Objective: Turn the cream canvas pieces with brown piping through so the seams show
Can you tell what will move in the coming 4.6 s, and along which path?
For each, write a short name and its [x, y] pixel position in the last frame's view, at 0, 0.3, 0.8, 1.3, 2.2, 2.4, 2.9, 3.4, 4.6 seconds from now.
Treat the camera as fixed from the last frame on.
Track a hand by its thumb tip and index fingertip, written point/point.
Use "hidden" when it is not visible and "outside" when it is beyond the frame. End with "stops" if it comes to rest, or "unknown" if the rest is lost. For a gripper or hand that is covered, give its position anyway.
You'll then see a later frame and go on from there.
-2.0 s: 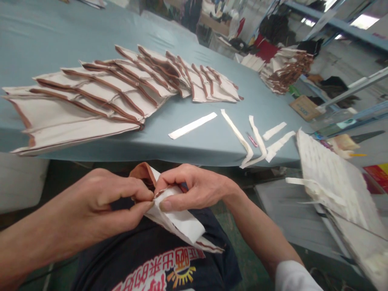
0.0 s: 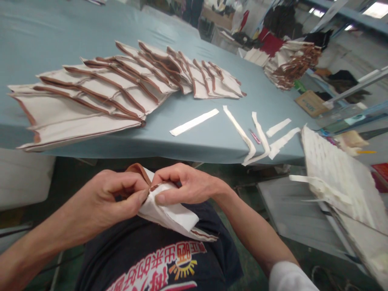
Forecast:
left hand: [143, 194]/[135, 212] [140, 194]/[135, 214] [136, 198]/[140, 205] [133, 199]/[137, 202] [138, 195]/[134, 211] [138, 199]/[136, 212] [145, 195]/[140, 206] [148, 188]/[149, 197] [149, 197]/[164, 188]
right hand: [150, 218]/[156, 198] [143, 211]/[152, 201] [138, 213]/[149, 201] [141, 216]/[151, 202] [140, 219]/[153, 202] [141, 214]/[151, 203] [153, 196]/[155, 196] [153, 192]/[159, 193] [167, 189]/[167, 193]

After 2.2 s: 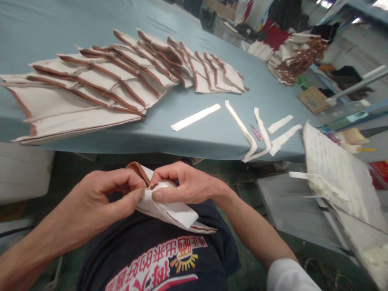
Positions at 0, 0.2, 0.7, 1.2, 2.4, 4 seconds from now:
left hand: [139, 190]/[136, 206] [140, 194]/[138, 207] [146, 190]/[142, 201] [150, 183]/[151, 192] [151, 192]/[165, 183] [161, 178]/[158, 200]
right hand: [143, 214]/[155, 197] [143, 209]/[153, 199] [155, 191]/[157, 191] [155, 188]/[160, 188] [169, 184]/[169, 188] [164, 183]/[166, 187]

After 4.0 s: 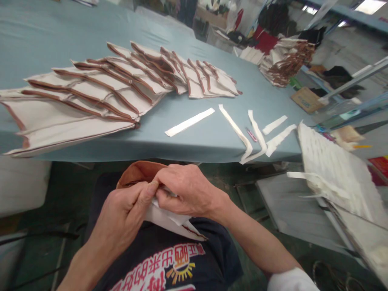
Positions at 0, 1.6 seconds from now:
left hand: [153, 185]/[152, 207] [149, 202]/[135, 222]
right hand: [157, 190]/[159, 194] [164, 200]/[166, 202]

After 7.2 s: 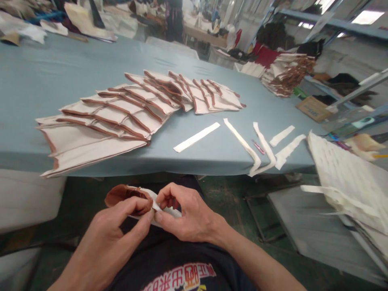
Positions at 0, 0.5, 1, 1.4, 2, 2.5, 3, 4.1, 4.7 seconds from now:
cream canvas piece with brown piping: [143, 202] [128, 209] [131, 224] [145, 228] [157, 221] [152, 223] [155, 222] [168, 202] [164, 197]
left hand: [151, 212]/[151, 219] [133, 223]/[139, 223] [130, 224]/[125, 241] [139, 219]/[126, 240] [150, 217]/[144, 229] [142, 220]/[150, 227] [149, 214]/[150, 222] [164, 195]/[166, 200] [158, 179]/[160, 184]
right hand: [152, 218]/[159, 209] [137, 225]/[145, 220] [136, 233]/[144, 226] [131, 240]/[150, 221] [146, 214]/[157, 213] [147, 214]/[152, 218] [148, 211]/[151, 208] [179, 152]/[180, 149] [179, 150]/[178, 153]

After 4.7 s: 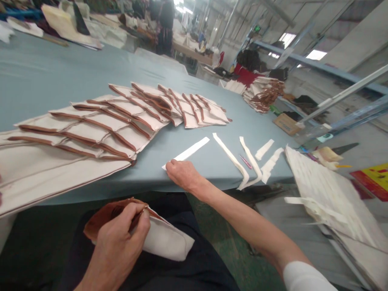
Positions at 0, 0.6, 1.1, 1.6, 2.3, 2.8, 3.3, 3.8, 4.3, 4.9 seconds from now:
cream canvas piece with brown piping: [152, 233] [161, 218] [168, 216] [165, 217] [150, 235] [150, 236] [152, 234] [156, 221] [157, 257] [150, 278]
white fabric strip: [188, 152] [183, 157] [184, 156] [180, 159] [176, 158] [203, 146] [223, 137] [216, 153] [166, 195] [149, 215]
left hand: [145, 211]/[147, 216] [167, 174]/[163, 179] [177, 172]/[168, 178] [166, 170]/[161, 179] [165, 181]/[163, 169] [162, 183]/[161, 168] [162, 183]/[160, 168] [159, 169]/[158, 164] [169, 201]/[164, 194] [138, 214]/[144, 211]
right hand: [170, 169]/[168, 172] [171, 171]/[173, 175] [171, 171]/[173, 174] [176, 166]/[177, 169] [184, 154]/[185, 158] unknown

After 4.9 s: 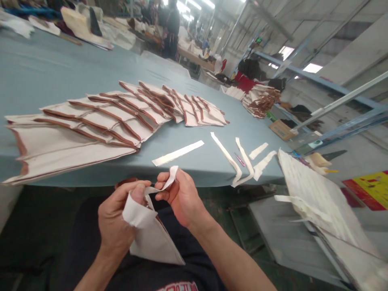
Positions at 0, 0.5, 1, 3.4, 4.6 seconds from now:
cream canvas piece with brown piping: [150, 234] [140, 232] [144, 230] [140, 215] [133, 228]
white fabric strip: [149, 196] [133, 196] [148, 201] [145, 220] [144, 204]
left hand: [143, 185]/[146, 186] [130, 187]/[126, 199] [146, 188]/[135, 205] [168, 226]/[154, 254] [159, 217]/[141, 235]
right hand: [171, 162]/[164, 175] [176, 185]/[176, 192] [189, 205]/[185, 218] [137, 203]/[146, 211] [144, 196]/[143, 199]

